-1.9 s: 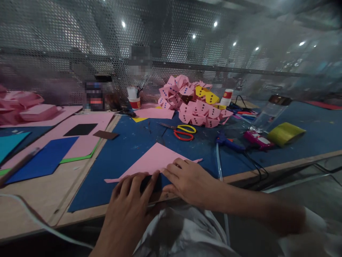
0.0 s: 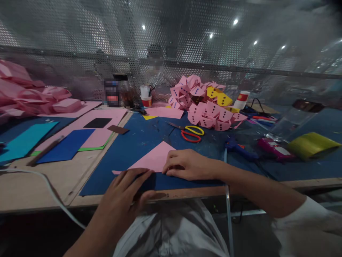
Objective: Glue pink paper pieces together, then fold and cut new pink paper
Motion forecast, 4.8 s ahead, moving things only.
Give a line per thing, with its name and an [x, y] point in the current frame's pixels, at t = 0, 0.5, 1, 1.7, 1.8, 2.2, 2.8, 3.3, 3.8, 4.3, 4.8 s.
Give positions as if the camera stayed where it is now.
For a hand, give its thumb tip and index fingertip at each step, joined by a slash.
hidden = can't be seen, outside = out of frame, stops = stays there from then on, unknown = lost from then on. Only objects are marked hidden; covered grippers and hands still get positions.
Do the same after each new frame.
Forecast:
left hand: [150, 188]/[152, 172] [121, 169]/[119, 172] unknown
right hand: [169, 173]/[163, 175] [169, 172]/[163, 175] [169, 173]/[163, 174] [169, 173]/[163, 174] [169, 174]/[163, 175] [169, 174]/[163, 175] [164, 168]/[163, 167] [167, 168]/[167, 168] [181, 168]/[180, 168] [192, 167]/[191, 167] [197, 167]/[196, 166]

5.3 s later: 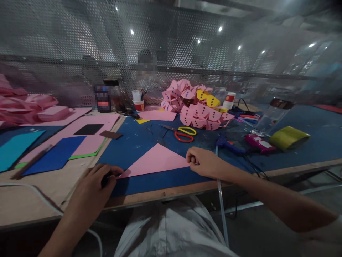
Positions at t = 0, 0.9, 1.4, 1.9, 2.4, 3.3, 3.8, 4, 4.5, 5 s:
left hand: [114, 174]/[122, 172] [142, 175]/[144, 170] [150, 170]/[153, 169] [148, 168]/[149, 171] [149, 170]/[149, 172] [148, 166]/[144, 170] [144, 168]/[143, 169] [145, 168]/[142, 169] [143, 168]/[139, 169] [139, 169]/[138, 170]
right hand: [194, 165]/[189, 163] [181, 169]/[180, 167] [173, 169]/[173, 166] [169, 169]/[171, 167] [170, 171]/[173, 169] [173, 167]/[177, 166] [176, 166]/[179, 166] [177, 166]/[179, 165] [179, 165]/[182, 165] [180, 166]/[182, 165]

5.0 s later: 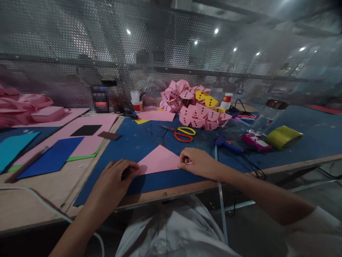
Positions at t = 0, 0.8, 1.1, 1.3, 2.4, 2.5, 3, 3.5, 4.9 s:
left hand: [140, 169]/[138, 170] [136, 169]/[136, 168] [134, 169]/[136, 167] [133, 169]/[137, 167] [122, 170]/[133, 170] [121, 170]/[133, 170] [145, 168]/[151, 168] [157, 167]/[155, 171] [154, 169]/[156, 169]
right hand: [180, 165]/[183, 165] [187, 164]/[187, 164] [188, 164]/[188, 164] [190, 163]/[188, 163] [195, 162]/[188, 164] [195, 163]/[187, 164] [197, 163]/[187, 164] [185, 164]/[183, 165] [164, 169]/[163, 167]

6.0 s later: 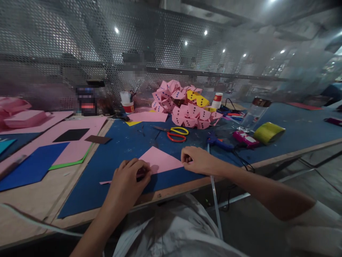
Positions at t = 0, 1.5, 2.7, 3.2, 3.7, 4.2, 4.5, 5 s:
left hand: [149, 171]/[149, 171] [147, 172]/[149, 173] [141, 175]/[141, 175] [136, 176]/[137, 176] [133, 177]/[133, 176] [132, 177]/[133, 177] [130, 177]/[131, 177] [128, 176]/[127, 178]
right hand: [187, 164]/[184, 164] [170, 170]/[167, 170] stops

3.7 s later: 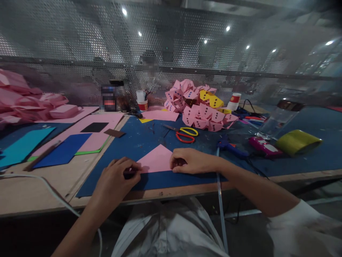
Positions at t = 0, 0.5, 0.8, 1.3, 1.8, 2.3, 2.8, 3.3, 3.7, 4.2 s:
left hand: [139, 171]/[140, 170] [138, 171]/[140, 171] [137, 171]/[138, 171] [135, 170]/[135, 171] [136, 169]/[133, 170] [127, 172]/[130, 170] [123, 170]/[130, 170] [138, 168]/[141, 168] [143, 170]/[144, 171] [136, 171]/[141, 170]

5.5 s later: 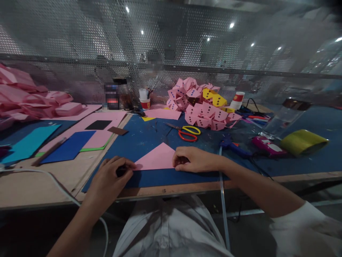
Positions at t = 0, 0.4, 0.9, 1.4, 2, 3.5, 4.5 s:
left hand: [131, 169]/[135, 168] [130, 167]/[134, 168] [123, 167]/[130, 168] [144, 170]/[145, 167] [145, 164]/[145, 169] [148, 164]/[144, 167] [149, 166]/[152, 166]
right hand: [178, 169]/[175, 168] [178, 169]/[175, 168] [178, 169]/[175, 168] [177, 169]/[175, 167] [173, 169]/[173, 167] [181, 162]/[181, 162] [188, 162]/[187, 162]

